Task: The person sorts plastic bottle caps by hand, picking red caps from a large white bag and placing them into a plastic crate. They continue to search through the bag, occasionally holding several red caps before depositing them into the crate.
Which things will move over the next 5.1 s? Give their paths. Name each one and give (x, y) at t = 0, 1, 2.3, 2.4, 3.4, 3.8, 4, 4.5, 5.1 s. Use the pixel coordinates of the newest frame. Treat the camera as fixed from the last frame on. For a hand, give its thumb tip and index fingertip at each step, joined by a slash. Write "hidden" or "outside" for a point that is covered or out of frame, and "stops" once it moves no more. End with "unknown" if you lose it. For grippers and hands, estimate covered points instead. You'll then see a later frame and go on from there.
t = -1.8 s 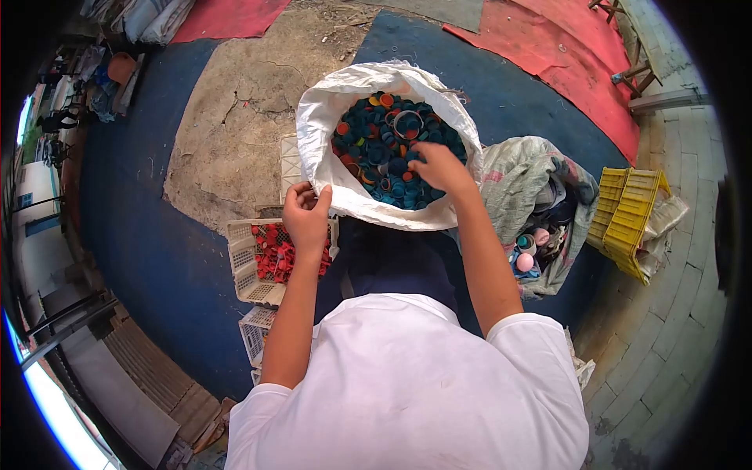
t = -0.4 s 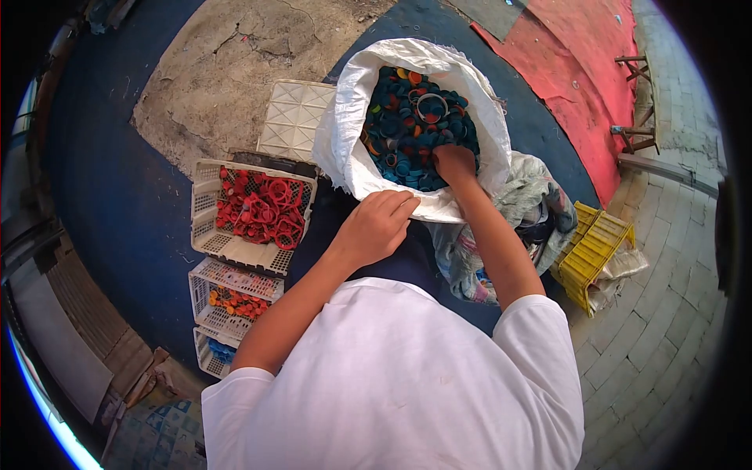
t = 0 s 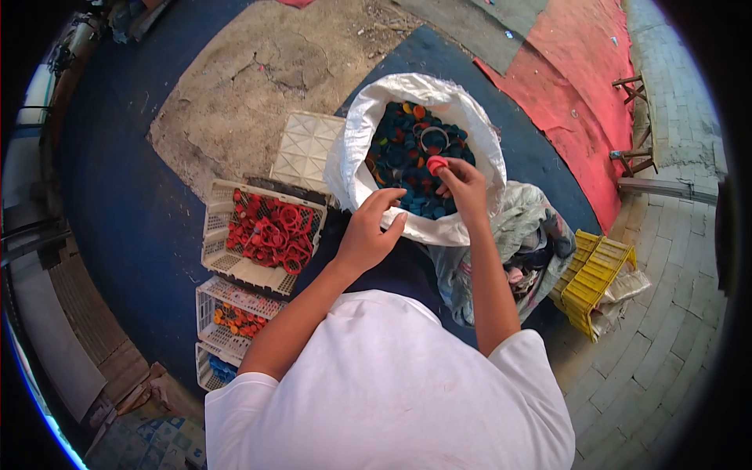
large dark red cap: (437, 164) (397, 189) (386, 195) (385, 197) (392, 182) (392, 182) (389, 186) (375, 187) (374, 190)
small red cap: (442, 189) hidden (364, 220) (362, 221) (371, 206) (370, 205) (366, 209) (353, 213) (352, 214)
orange cap: hidden hidden hidden hidden (436, 165) (439, 164) (457, 159) hidden hidden
left hand: (404, 215)/(403, 192) (385, 165)/(403, 168) (353, 177)/(378, 157) (350, 178)/(375, 158) (362, 166)/(389, 149) (363, 165)/(390, 150) (359, 169)/(386, 152) (341, 171)/(371, 154) (339, 173)/(371, 157)
right hand: (440, 169)/(439, 161) (400, 210)/(404, 194) (463, 137)/(472, 130) (462, 137)/(469, 131) (441, 174)/(441, 169) (442, 172)/(445, 171) (454, 166)/(459, 167) (444, 171)/(451, 169) (425, 191)/(431, 186)

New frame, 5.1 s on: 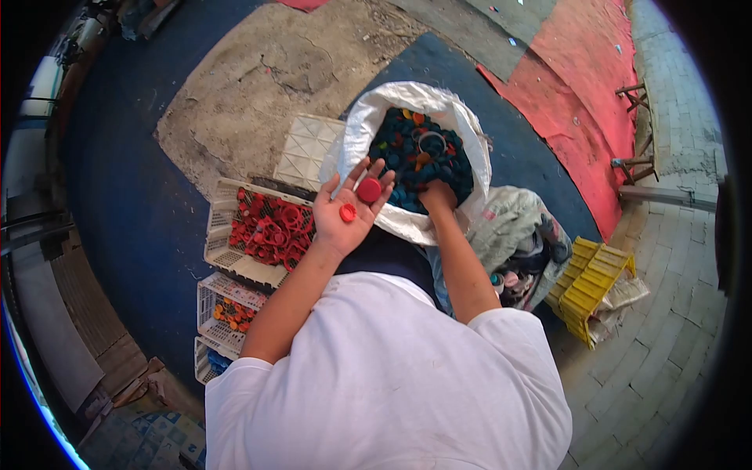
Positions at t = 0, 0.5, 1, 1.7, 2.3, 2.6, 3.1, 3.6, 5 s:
large dark red cap: (369, 190) (379, 199) (385, 220) (383, 210) (398, 179) (402, 182) (363, 208) (357, 208) (377, 205)
small red cap: (348, 213) (358, 223) (366, 244) (365, 233) (373, 202) (376, 206) (340, 230) (335, 231) (353, 225)
small light red cap: hidden hidden hidden hidden (428, 188) (387, 197) (349, 222) (344, 222) (362, 216)
small red cap: hidden hidden hidden hidden hidden hidden hidden (452, 153) (406, 192)
left hand: (336, 174)/(367, 160) (349, 184)/(377, 166) (355, 207)/(380, 190) (353, 198)/(379, 180) (363, 161)/(396, 146) (367, 164)/(398, 149) (327, 192)/(356, 174) (318, 193)/(352, 175) (347, 184)/(381, 174)
right hand: (422, 194)/(427, 190) (424, 196)/(431, 192) (426, 199)/(430, 191) (420, 195)/(433, 190) (433, 186)/(433, 179) (392, 209)/(401, 192) (424, 203)/(428, 197) (449, 153)/(456, 150) (408, 201)/(413, 193)

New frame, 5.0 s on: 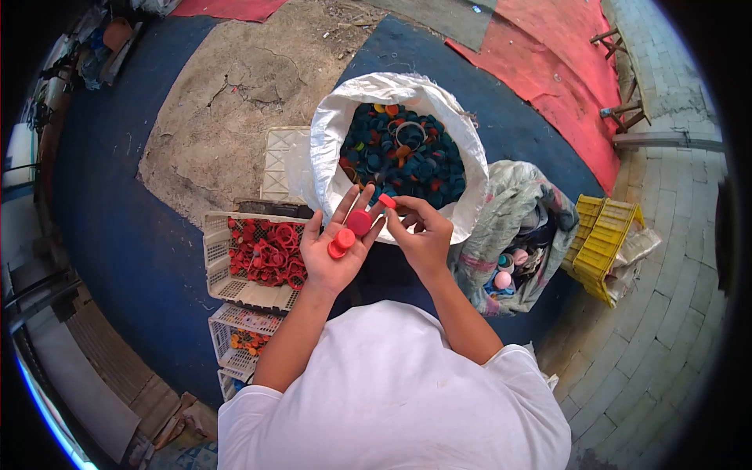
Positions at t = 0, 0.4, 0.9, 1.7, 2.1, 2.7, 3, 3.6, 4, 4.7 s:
large dark red cap: (358, 223) (368, 217) (359, 229) (369, 214) (364, 220) (355, 228) (342, 229) (346, 204) (350, 195) (337, 207)
small red cap: (336, 250) (346, 242) (338, 255) (346, 240) (341, 249) (337, 256) (326, 258) (325, 234) (329, 224) (316, 233)
small light red cap: (344, 239) (355, 231) (346, 243) (354, 229) (348, 241) (344, 247) (334, 249) (334, 225) (337, 215) hidden
small red cap: hidden hidden hidden (389, 173) (337, 226) (335, 234) (324, 235) (327, 209) (331, 199) (315, 211)
large light red cap: hidden hidden hidden hidden hidden (435, 186) (436, 183) (426, 162) (409, 173) (333, 231)
left hand: (320, 208)/(356, 187) (334, 203)/(364, 187) (323, 216)/(353, 198) (332, 199)/(364, 183) (328, 206)/(347, 187) (325, 211)/(346, 195) (314, 213)/(334, 197) (318, 188)/(337, 167) (320, 180)/(342, 158) (306, 194)/(320, 175)
right hand: (391, 211)/(395, 201) (399, 207)/(400, 206) (361, 170)/(359, 165) (384, 183)/(389, 167) (369, 228)/(361, 207) (436, 188)/(440, 184) (437, 189)/(442, 184) (426, 173)/(435, 166) (407, 192)/(420, 180) (405, 194)/(408, 184)

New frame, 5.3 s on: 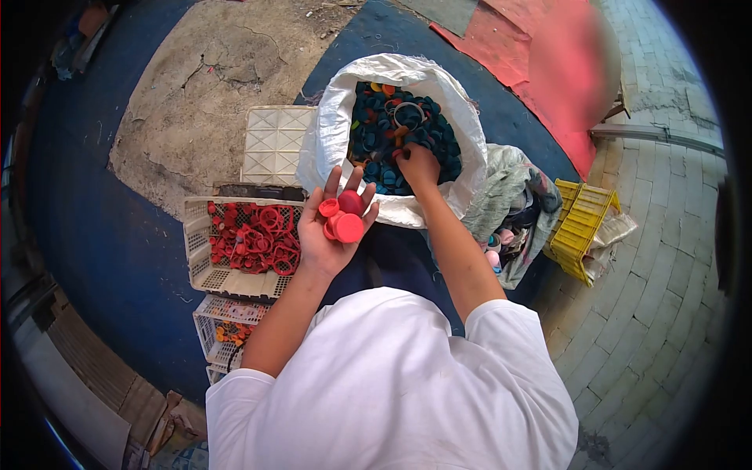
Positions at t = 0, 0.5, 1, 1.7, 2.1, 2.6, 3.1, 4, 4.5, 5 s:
large dark red cap: (350, 203) (370, 188) (391, 186) (311, 311) (280, 327) hidden hidden hidden hidden hidden
small red cap: (330, 230) (349, 222) (381, 232) hidden hidden hidden hidden hidden hidden hidden
small red cap: (329, 208) (347, 197) (372, 201) (311, 324) (283, 337) hidden hidden hidden hidden hidden
large light red cap: (349, 228) (369, 214) (405, 220) (334, 308) (299, 318) (249, 297) (214, 258) hidden hidden hidden
small red cap: hidden (408, 180) (414, 188) (327, 293) (282, 315) hidden hidden hidden hidden hidden
left hand: (317, 188)/(336, 168) (335, 178)/(358, 155) (348, 185)/(384, 146) (288, 336)/(285, 301) (268, 342)/(259, 324) (225, 320)/(223, 302) (214, 287)/(217, 269) (209, 293)/(216, 270) (226, 305)/(226, 292) (264, 264)/(268, 256)
right hand: (399, 155)/(406, 152) (409, 184)/(411, 167) (446, 182)/(416, 139) (329, 299)/(301, 260) (286, 321)/(265, 288) (235, 294)/(232, 268) (227, 257)/(228, 244) (226, 257)/(227, 246) (269, 256)/(270, 252) (334, 278)/(326, 265)

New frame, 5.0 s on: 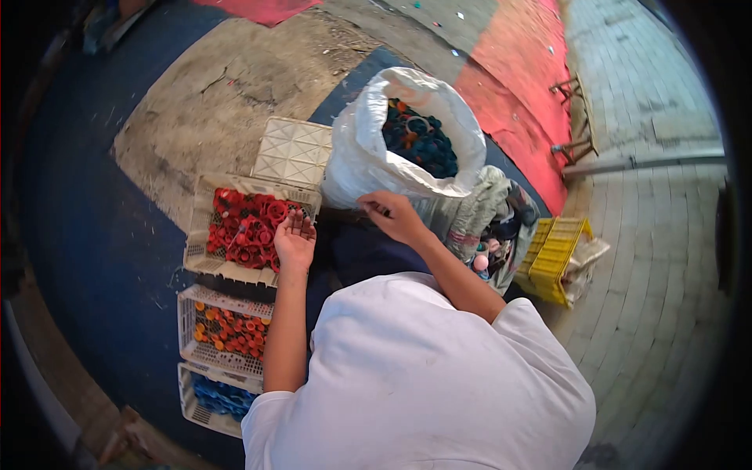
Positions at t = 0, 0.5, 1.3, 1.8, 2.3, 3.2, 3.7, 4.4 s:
left hand: (287, 219)/(292, 212) (421, 180)/(422, 170) (446, 184)/(431, 182) (446, 181)/(440, 171) (449, 177)/(442, 170) (441, 185)/(436, 180) stops
right hand: (369, 212)/(362, 200) (463, 164)/(456, 154) (450, 167)/(448, 156) (442, 158)/(437, 158) (435, 165)/(432, 161) (437, 155)/(434, 146) (411, 162)/(407, 155) (434, 170)/(432, 162)

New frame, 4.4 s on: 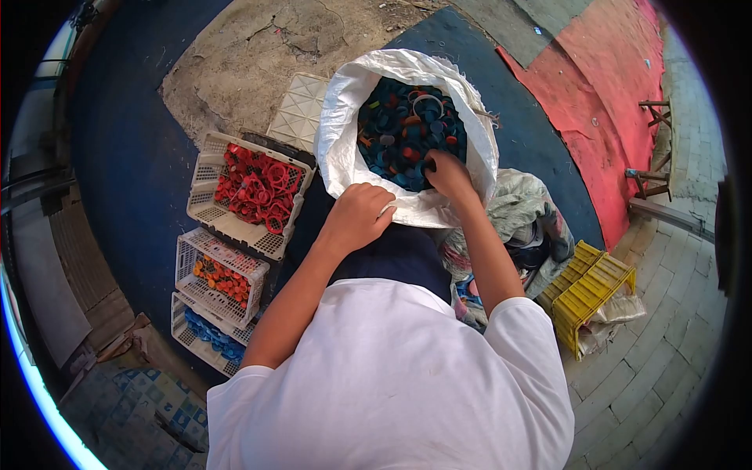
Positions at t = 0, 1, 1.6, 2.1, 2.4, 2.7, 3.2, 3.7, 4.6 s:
small red cap: hidden hidden hidden hidden (363, 133) (391, 123) (402, 138) (404, 139) (399, 151)
left hand: (392, 210)/(391, 201) (378, 191)/(370, 191) (376, 191)/(366, 191) (375, 192)/(366, 192) (377, 187)/(371, 185) (389, 146)/(388, 118) (400, 149)/(405, 128) (401, 147)/(408, 129) (398, 160)/(404, 143)
right hand: (425, 171)/(428, 160) (359, 139)/(351, 127) (361, 146)/(351, 139) (357, 145)/(352, 133) (362, 145)/(359, 127) (396, 124)/(385, 121) (414, 134)/(394, 136) (415, 138)/(397, 135) (404, 153)/(395, 151)

